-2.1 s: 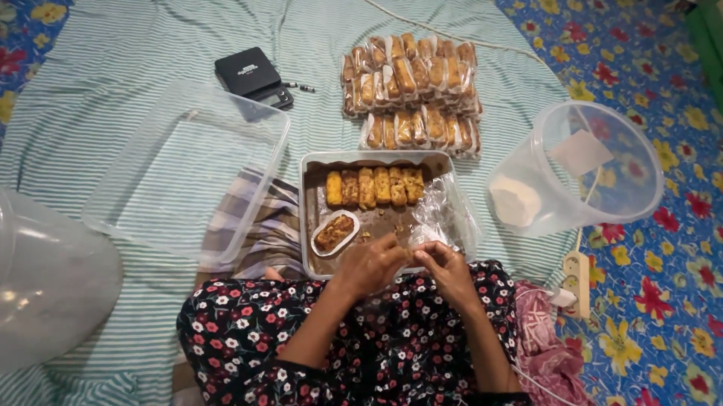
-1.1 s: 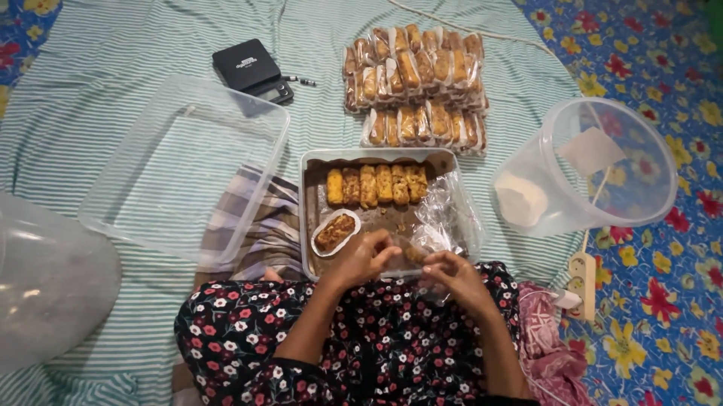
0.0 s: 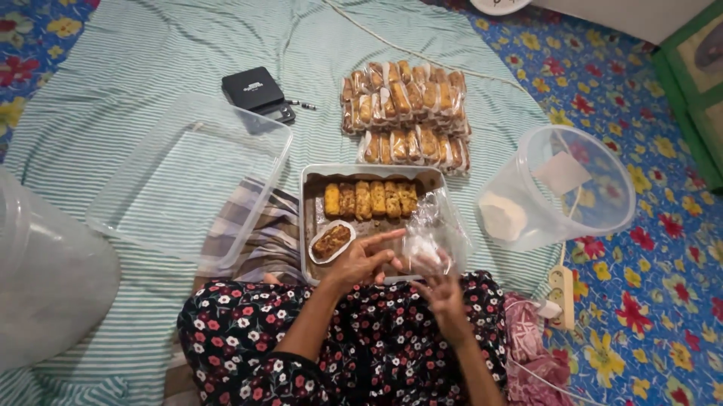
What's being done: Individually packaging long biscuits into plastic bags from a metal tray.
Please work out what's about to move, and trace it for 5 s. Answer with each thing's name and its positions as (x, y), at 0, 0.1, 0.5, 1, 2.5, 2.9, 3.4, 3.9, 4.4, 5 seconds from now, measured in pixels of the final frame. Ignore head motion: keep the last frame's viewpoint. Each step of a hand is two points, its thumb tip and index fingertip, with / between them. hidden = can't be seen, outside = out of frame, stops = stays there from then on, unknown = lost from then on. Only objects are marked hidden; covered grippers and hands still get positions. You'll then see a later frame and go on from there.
small clear plastic bag: (416, 255) (417, 258) (419, 256) (424, 263) (435, 268) (436, 264) (439, 269) (440, 276) stops
left hand: (394, 255)/(403, 231) (397, 255)/(404, 232) (403, 267)/(402, 246) (416, 277)/(419, 267) (417, 272)/(423, 263) (409, 258)/(415, 244) (348, 250)/(332, 216) (340, 251)/(327, 215) (344, 254)/(331, 225) (343, 247)/(334, 228)
right hand: (434, 286)/(437, 248) (410, 304)/(424, 248) (442, 245)/(444, 221) (448, 249)/(438, 233) (455, 251)/(437, 240) (458, 251)/(438, 239) (461, 252)/(441, 240) (465, 256)/(444, 245) stops

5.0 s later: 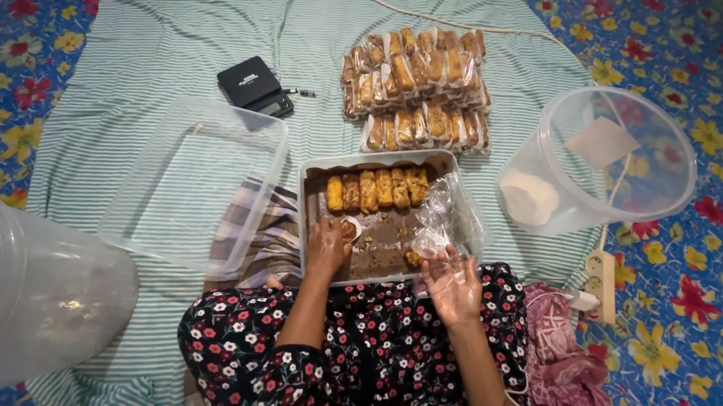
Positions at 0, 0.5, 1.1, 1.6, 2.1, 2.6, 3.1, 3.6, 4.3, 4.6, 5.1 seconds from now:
biscuit in white paper liner: (343, 232) (349, 233) (401, 303) (412, 301) (431, 279) (414, 259) (410, 259) (413, 261) (421, 271) (421, 275) (429, 276)
small clear plastic bag: (446, 277) (453, 279) (451, 282) (451, 285) (453, 269) (424, 257) (421, 254) (422, 257) (431, 265) (432, 268) (439, 270)
left hand: (348, 246)/(337, 226) (349, 245)/(343, 228) (396, 320)/(398, 288) (408, 318)/(409, 292) (425, 297)/(426, 272) (409, 277)/(408, 251) (405, 271)/(403, 249) (407, 273)/(406, 248) (414, 293)/(411, 259) (419, 297)/(412, 266) (425, 307)/(410, 259)
right hand: (473, 256)/(450, 246) (479, 259)/(456, 247) (477, 253)/(450, 244) (477, 258)/(443, 247) (465, 256)/(451, 240) (423, 245)/(421, 233) (437, 238)/(418, 229) (416, 250)/(416, 236) (443, 244)/(440, 235) (447, 246)/(439, 236) (476, 239)/(454, 232)

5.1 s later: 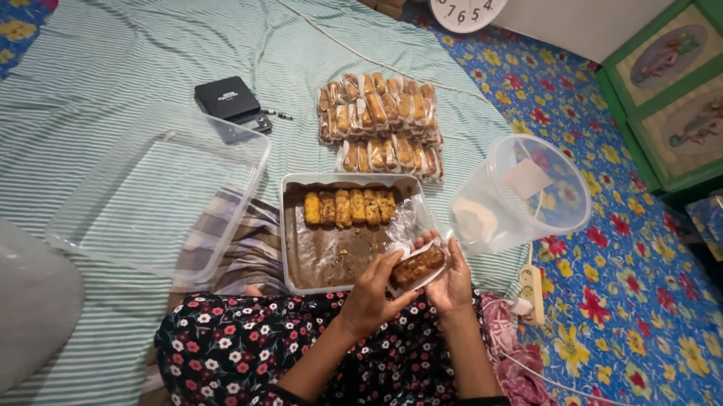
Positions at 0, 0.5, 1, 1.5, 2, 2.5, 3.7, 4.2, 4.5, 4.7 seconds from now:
biscuit in white paper liner: (417, 267) (414, 267) (418, 266) (415, 266) (412, 268) (424, 265) (424, 264) (422, 262) (405, 281) (400, 286)
small clear plastic bag: (424, 263) (421, 262) (424, 260) (422, 258) (418, 262) (430, 258) (427, 258) (426, 256) (407, 274) (402, 280)
left hand: (415, 294)/(404, 250) (413, 286)/(404, 258) (412, 286)/(408, 259) (411, 285)/(404, 259) (412, 283)/(405, 258) (420, 288)/(408, 263) (420, 284)/(409, 261) (421, 279)/(407, 256) (405, 268)/(403, 260) (401, 267)/(398, 258)
right hand: (451, 238)/(432, 233) (440, 241)/(421, 234) (466, 239)/(453, 218) (433, 243)/(426, 231) (420, 245)/(420, 231) (466, 228)/(444, 212) (453, 236)/(433, 226) (419, 256)/(410, 252) (399, 276)/(394, 263) (395, 281)/(390, 267)

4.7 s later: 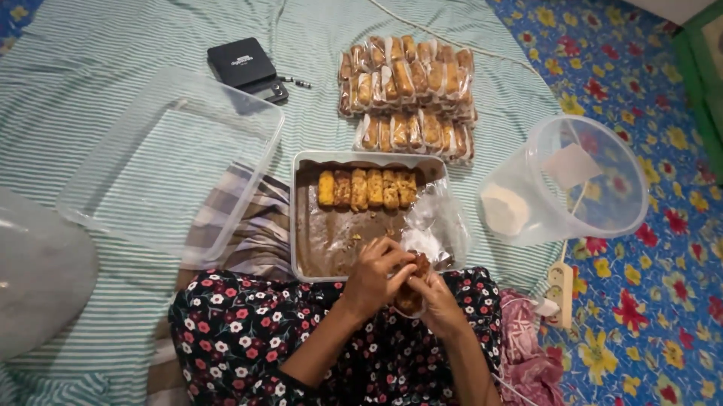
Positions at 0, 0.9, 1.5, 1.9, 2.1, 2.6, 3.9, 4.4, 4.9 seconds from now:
left hand: (414, 266)/(412, 256) (404, 268)/(403, 263) (406, 273)/(405, 273) (407, 275)/(406, 274) (401, 266)/(400, 262) (406, 268)/(406, 256) (410, 276)/(413, 259) (414, 272)/(406, 258) (405, 277)/(405, 273)
right hand: (407, 277)/(404, 260) (403, 279)/(398, 266) (406, 286)/(401, 272) (405, 288)/(401, 275) (406, 284)/(403, 266) (397, 282)/(397, 259) (403, 284)/(403, 262) (392, 289)/(394, 261) (401, 286)/(399, 265)

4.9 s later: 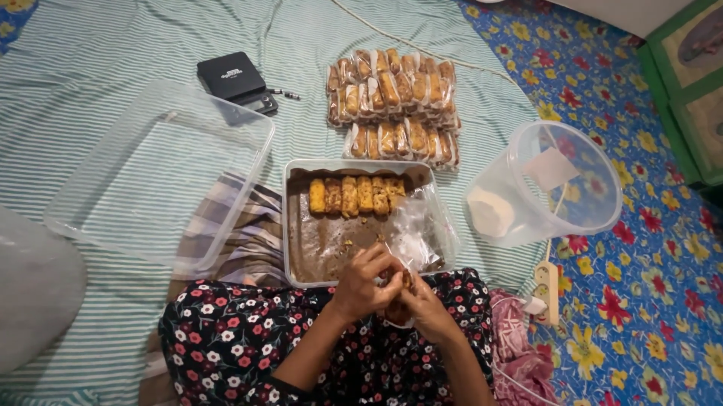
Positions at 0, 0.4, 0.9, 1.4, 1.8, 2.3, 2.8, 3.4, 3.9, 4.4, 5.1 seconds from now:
biscuit in white paper liner: (399, 295) (401, 289) (399, 291) (398, 294) (401, 296) (419, 267) (413, 260) (417, 260) (415, 268) (426, 263) (434, 255)
small clear plastic bag: (401, 288) (403, 281) (401, 283) (400, 286) (402, 288) (421, 263) (419, 256) (425, 253) (422, 260) (431, 258) (436, 254)
left hand: (398, 276)/(397, 272) (396, 266)/(396, 262) (403, 266)/(399, 257) (397, 267)/(395, 263) (399, 276)/(394, 274) (419, 292)/(405, 249) (416, 290)/(405, 242) (410, 282)/(406, 249) (414, 286)/(407, 256) (419, 293)/(408, 257) (414, 284)/(408, 271)
right hand: (394, 285)/(391, 266) (396, 281)/(393, 262) (388, 286)/(388, 261) (390, 284)/(383, 268) (394, 283)/(393, 261) (423, 263)/(412, 250) (432, 251)/(401, 237) (460, 238)/(445, 217) (434, 247)/(434, 226) (443, 241)/(443, 226) (425, 250)/(426, 231)

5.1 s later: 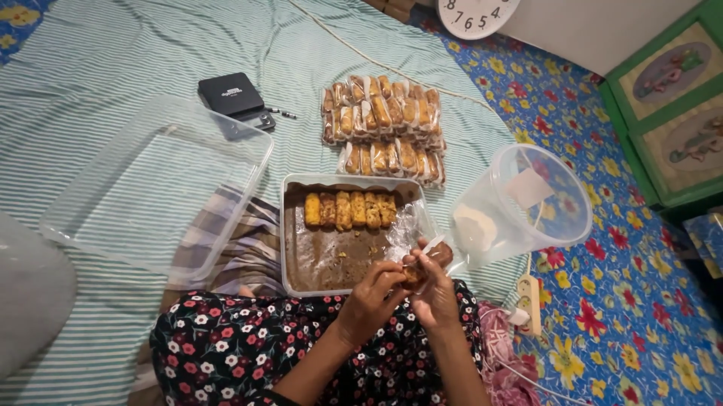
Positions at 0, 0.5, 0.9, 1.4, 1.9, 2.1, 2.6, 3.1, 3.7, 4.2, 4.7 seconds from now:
biscuit in white paper liner: (428, 263) (422, 259) (418, 256) (416, 253) (417, 259) (417, 259) (411, 254) (407, 255) (434, 258) (418, 275) (414, 272)
small clear plastic bag: (430, 262) (423, 259) (418, 257) (414, 260) (416, 266) (416, 265) (409, 260) (406, 259) (427, 265) (417, 283) (413, 282)
left hand: (410, 289)/(405, 277) (402, 279)/(392, 263) (404, 282)/(394, 258) (401, 284)/(392, 263) (406, 291)/(398, 284) (403, 287)/(390, 285) (395, 282)/(383, 281) (395, 275)/(379, 281) (395, 281)/(377, 266) (388, 268)/(384, 258) (386, 264)/(382, 258)
right hand: (419, 259)/(419, 241) (403, 266)/(404, 249) (392, 272)/(394, 252) (407, 271)/(401, 249) (442, 248)/(418, 228) (405, 258)/(409, 243) (390, 263)/(395, 257) (384, 269)/(392, 260) (439, 257)/(428, 259) (444, 273)/(405, 271) (441, 271)/(400, 270)

